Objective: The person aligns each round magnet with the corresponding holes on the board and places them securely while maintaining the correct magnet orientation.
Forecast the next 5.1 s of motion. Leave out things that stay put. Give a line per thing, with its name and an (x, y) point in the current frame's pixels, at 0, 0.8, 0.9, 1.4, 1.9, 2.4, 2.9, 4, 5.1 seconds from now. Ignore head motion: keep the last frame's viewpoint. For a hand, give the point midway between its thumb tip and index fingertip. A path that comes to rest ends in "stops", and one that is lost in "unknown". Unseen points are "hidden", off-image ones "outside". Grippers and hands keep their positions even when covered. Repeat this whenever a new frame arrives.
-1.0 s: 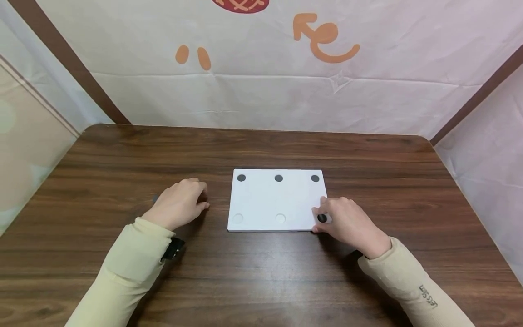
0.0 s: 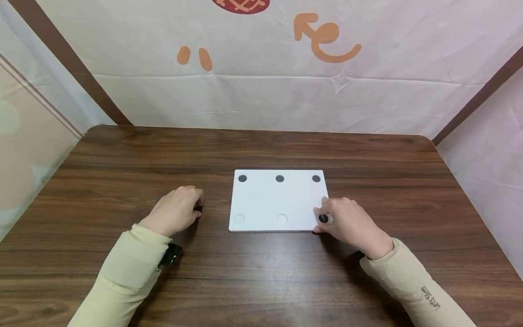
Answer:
round dark magnet: (199, 208) (201, 209) (202, 209) (207, 207) (220, 207) (232, 213) (237, 218) stops
left hand: (190, 211) (193, 212) (193, 212) (197, 211) (210, 209) (222, 213) (227, 217) (231, 219) (216, 211)

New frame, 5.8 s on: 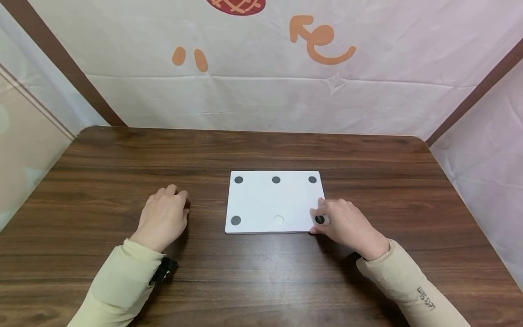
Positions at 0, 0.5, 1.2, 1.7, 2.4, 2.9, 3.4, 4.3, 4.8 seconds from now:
round dark magnet: hidden hidden (157, 206) (162, 207) (189, 200) (218, 204) (233, 207) (258, 212) (277, 217)
left hand: (176, 208) (157, 199) (150, 205) (151, 209) (181, 201) (208, 206) (223, 209) (247, 213) (266, 216)

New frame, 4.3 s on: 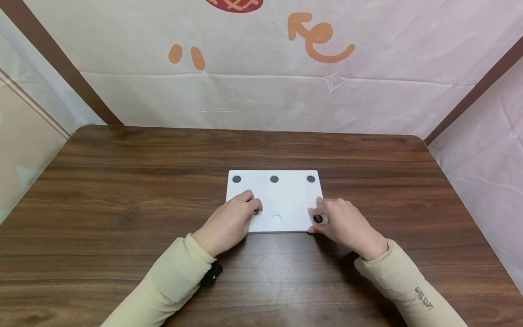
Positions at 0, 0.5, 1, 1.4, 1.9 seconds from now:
round dark magnet: (257, 212) (276, 216) (277, 219) stops
left hand: (245, 212) (264, 216) stops

